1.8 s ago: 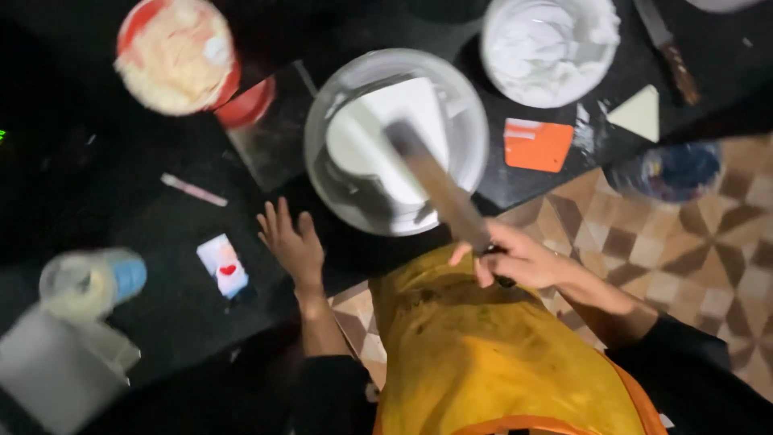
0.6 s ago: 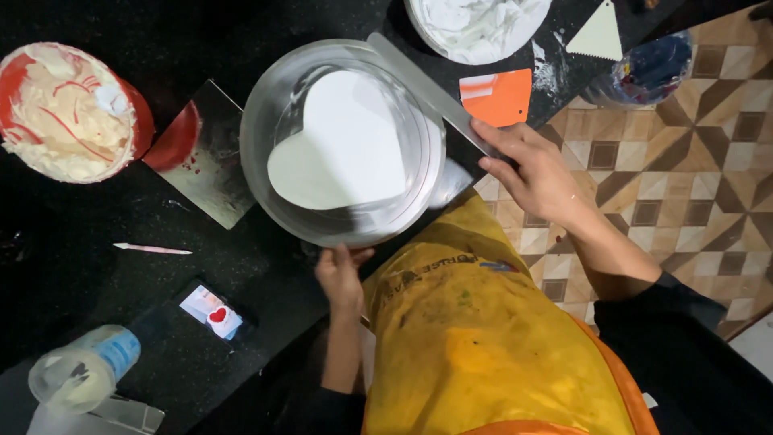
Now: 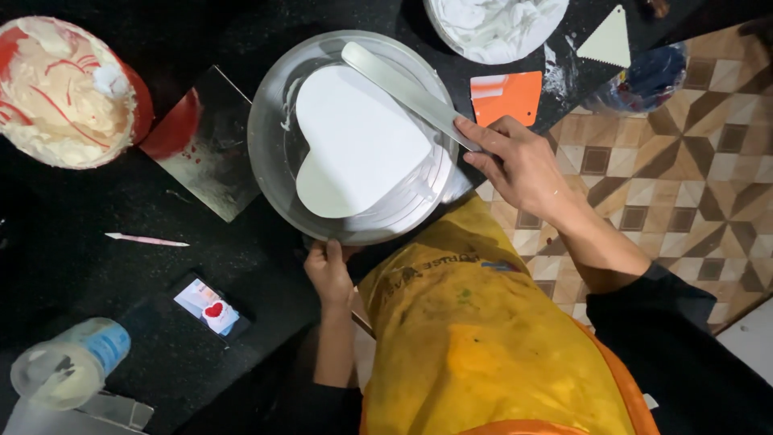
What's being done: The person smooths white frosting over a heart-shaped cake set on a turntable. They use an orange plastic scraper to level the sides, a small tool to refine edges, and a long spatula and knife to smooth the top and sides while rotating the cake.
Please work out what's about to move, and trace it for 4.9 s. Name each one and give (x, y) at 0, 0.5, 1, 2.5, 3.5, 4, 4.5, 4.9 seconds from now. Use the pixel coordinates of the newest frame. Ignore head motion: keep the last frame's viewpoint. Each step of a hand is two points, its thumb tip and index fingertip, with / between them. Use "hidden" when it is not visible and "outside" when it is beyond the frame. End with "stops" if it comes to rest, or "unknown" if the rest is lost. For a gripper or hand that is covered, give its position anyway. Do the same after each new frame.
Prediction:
long metal icing spatula: (423, 104) (410, 110) (383, 157) (400, 122) (489, 49) (505, 152) (491, 116) (447, 199)
left hand: (334, 237)/(339, 229) (335, 238)/(342, 231) (340, 238)/(344, 230) (330, 237)/(341, 231) (317, 235)/(323, 223) (338, 240)/(347, 236) (299, 233)/(309, 224) (360, 228)/(337, 207)
right hand: (470, 159)/(460, 122) (458, 164)/(448, 127) (455, 204)/(433, 170) (456, 175)/(437, 141) (503, 101)/(497, 62) (532, 215)/(525, 183) (526, 183)/(502, 160) (474, 241)/(453, 234)

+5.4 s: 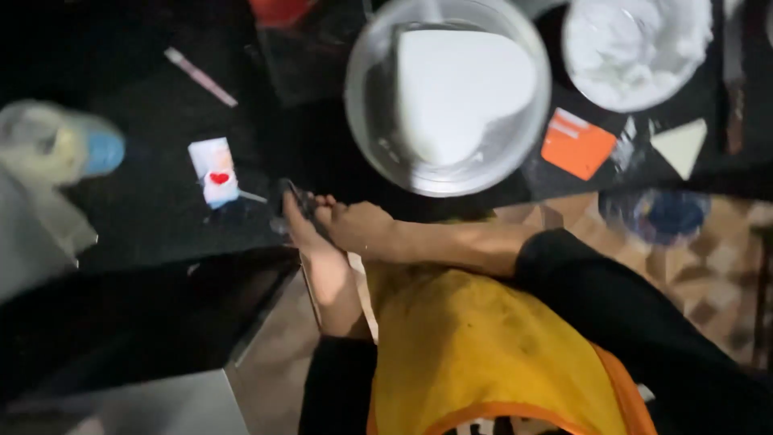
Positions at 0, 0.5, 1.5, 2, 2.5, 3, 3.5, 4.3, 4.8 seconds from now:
long metal icing spatula: (266, 201) (357, 234) (517, 106) (506, 108) (470, 124) (423, 175) (557, 94) (429, 199) (267, 200)
round metal cake turntable: (448, 94) (448, 94) (426, 103) (429, 102) (430, 102) (435, 99) (427, 107) (435, 102) (435, 102)
white heart-shaped cake: (459, 87) (459, 87) (431, 101) (431, 103) (432, 103) (438, 97) (428, 103) (439, 97) (439, 97)
dark wiping cloth: (294, 205) (201, 191) hidden hidden hidden hidden hidden hidden (313, 224)
left hand: (289, 202)/(306, 188) (205, 164)/(220, 174) (338, 141)/(339, 128) (340, 139)/(338, 126) (342, 139)/(342, 125) (346, 140)/(350, 124) (352, 169)/(355, 166) (357, 184)/(362, 165) (281, 200)/(295, 203)
right hand: (340, 237)/(329, 220) (426, 267)/(427, 252) (534, 168)/(538, 130) (525, 168)/(527, 132) (497, 185)/(494, 148) (472, 224)/(464, 194) (546, 159)/(561, 121) (479, 234)/(462, 221) (352, 241)/(341, 216)

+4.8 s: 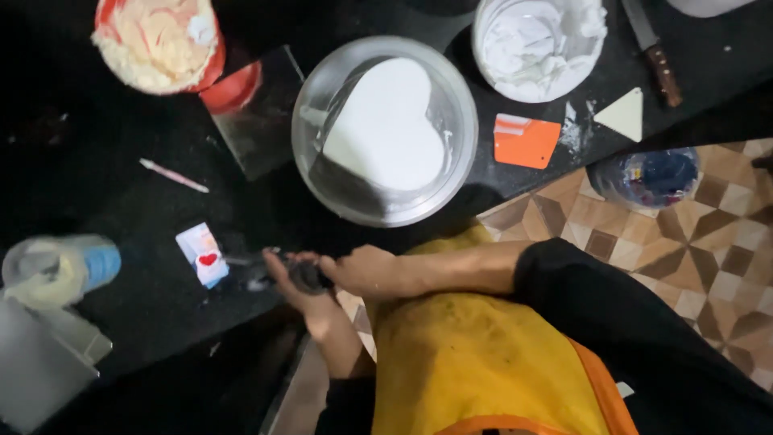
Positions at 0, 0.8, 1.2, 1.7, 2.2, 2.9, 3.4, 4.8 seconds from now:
long metal icing spatula: (251, 261) (491, 92) (475, 98) (448, 100) (433, 109) (417, 138) (400, 174) hidden
dark wiping cloth: (302, 272) (295, 234) (292, 214) (292, 214) (292, 214) (292, 214) (292, 214) (286, 247)
left hand: (267, 256)/(282, 256) (329, 211)/(338, 203) (331, 210)/(337, 202) (326, 206)/(333, 205) (322, 206)/(330, 204) (322, 206)/(331, 204) (323, 207)/(330, 201) (257, 257)/(254, 234)
right hand: (342, 278)/(326, 257) (520, 174)/(516, 131) (508, 158)/(506, 121) (485, 151)/(480, 121) (473, 157)/(466, 128) (458, 179)/(448, 155) (445, 210)/(429, 184) (524, 226)/(521, 200)

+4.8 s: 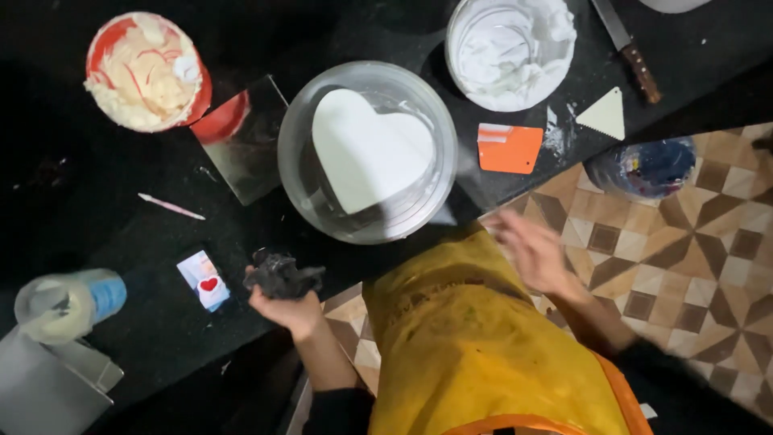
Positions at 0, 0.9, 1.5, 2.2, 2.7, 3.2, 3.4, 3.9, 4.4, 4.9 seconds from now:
long metal icing spatula: hidden (380, 250) (440, 125) (405, 135) (372, 172) (345, 219) (383, 218) (463, 123) (409, 130) (399, 133)
round metal cake turntable: (367, 152) (367, 152) (361, 156) (354, 157) stops
white heart-shaped cake: (368, 149) (368, 149) (359, 152) (352, 158) (349, 154) (353, 152) (353, 148) (348, 157) stops
dark wiping cloth: (283, 274) (277, 257) (272, 241) stops
left hand: (255, 287)/(251, 265) (256, 229)/(260, 232) (311, 235)/(326, 245) (312, 241)/(323, 236) (312, 241)/(323, 239) (322, 243)/(334, 246) (362, 258)/(365, 257) (332, 245)/(343, 244) (325, 242)/(333, 235) (326, 242)/(335, 234)
right hand: (507, 235)/(500, 212) (449, 277)/(417, 251) (476, 184)/(470, 149) (445, 184)/(435, 154) (424, 218)/(403, 187) (399, 249)/(375, 222) (437, 249)/(412, 234) (495, 191)/(487, 155) (459, 184)/(444, 151) (448, 186)/(432, 156)

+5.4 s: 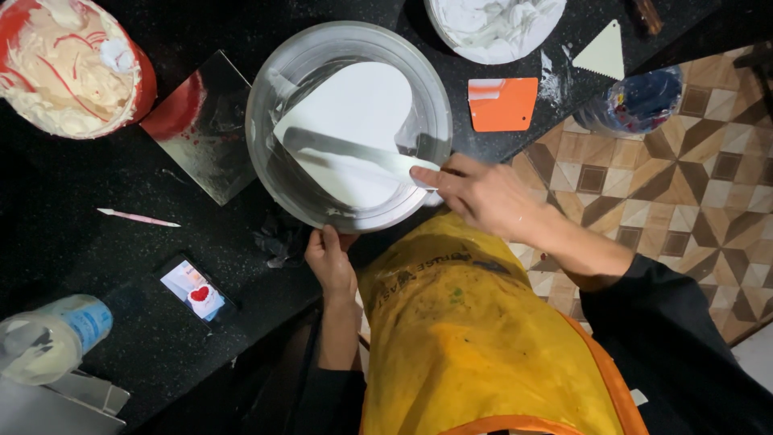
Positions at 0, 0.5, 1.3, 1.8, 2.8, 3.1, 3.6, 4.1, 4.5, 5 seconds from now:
long metal icing spatula: (374, 158) (365, 248) (469, 95) (491, 247) (223, 260) (357, 320) (497, 203) (508, 165) (526, 138) (527, 123)
round metal cake turntable: (349, 127) (348, 125) (316, 126) (334, 118) (334, 118) (334, 118) (338, 130) (325, 121) (335, 110) (347, 102)
white heart-shaped cake: (347, 133) (345, 130) (311, 124) (331, 110) (331, 110) (331, 110) (332, 122) (316, 113) (330, 102) (342, 99)
dark wiping cloth: (278, 240) (278, 240) (278, 240) (283, 234) (263, 269) (196, 239) (252, 221) stops
left hand: (328, 225)/(337, 219) (332, 229)/(335, 222) (312, 223)/(324, 220) (292, 229)/(266, 192) (248, 233)/(253, 230) (208, 217)/(195, 213) (308, 210)/(311, 198) (288, 208)/(299, 206) (298, 203)/(311, 198) (326, 197)/(333, 190)
right hand: (447, 196)/(414, 171) (436, 262)/(402, 246) (495, 153)/(486, 124) (498, 280)/(496, 263) (316, 296)/(315, 284) (417, 355)/(415, 339) (481, 262)/(481, 253) (483, 210)/(480, 197) (493, 192)/(487, 210) (495, 181)/(484, 167)

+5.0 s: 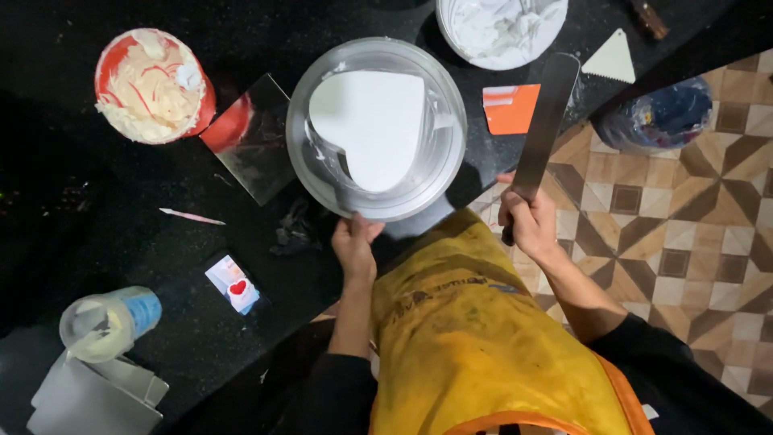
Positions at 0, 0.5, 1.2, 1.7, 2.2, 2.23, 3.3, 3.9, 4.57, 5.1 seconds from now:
long metal icing spatula: (540, 139) (534, 136) (533, 131) (540, 131) (536, 129) (535, 128) (534, 124) (493, 129) (411, 171) (406, 170)
round metal cake turntable: (376, 128) (376, 134) (375, 139) (372, 136) (371, 136) (370, 137) (373, 141) (381, 137) (382, 145) (382, 145)
white heart-shaped cake: (371, 124) (371, 129) (372, 138) (367, 137) (366, 136) (367, 136) (373, 139) (381, 135) (382, 146) (382, 146)
left hand: (357, 214)/(362, 208) (390, 224)/(399, 222) (371, 228)/(388, 235) (350, 219)/(358, 213) (357, 223)/(362, 217) (365, 227)/(371, 222) (376, 229)/(388, 234) (318, 208)/(325, 204) (342, 85)/(329, 51) (352, 102)/(332, 52)
right hand: (512, 193)/(502, 181) (510, 189)/(498, 177) (510, 184)/(501, 186) (517, 183)/(505, 179) (516, 181)/(505, 175) (516, 181)/(505, 173) (515, 178)/(502, 167) (507, 200)/(490, 187) (463, 230)/(446, 201) (456, 230)/(439, 201)

